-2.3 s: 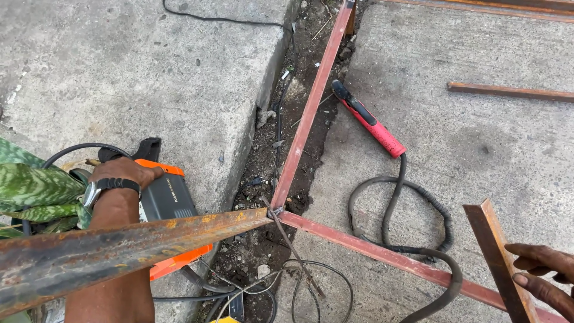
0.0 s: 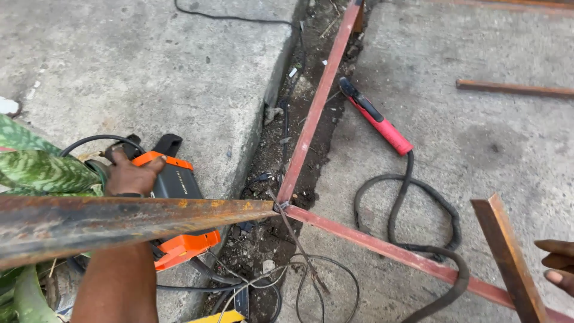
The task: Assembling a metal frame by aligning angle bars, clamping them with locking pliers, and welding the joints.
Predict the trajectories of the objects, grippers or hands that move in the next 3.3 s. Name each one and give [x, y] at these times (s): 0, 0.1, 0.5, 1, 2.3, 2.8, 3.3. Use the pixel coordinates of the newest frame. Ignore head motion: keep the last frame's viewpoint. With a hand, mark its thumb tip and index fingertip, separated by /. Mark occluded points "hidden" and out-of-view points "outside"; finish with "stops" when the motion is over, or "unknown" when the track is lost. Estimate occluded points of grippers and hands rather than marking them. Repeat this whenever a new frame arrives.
left hand: [160, 158]/[113, 152] [159, 156]/[117, 145] [161, 152]/[108, 151] [154, 160]/[106, 158] [155, 158]/[115, 152] [184, 224]/[159, 208] unknown

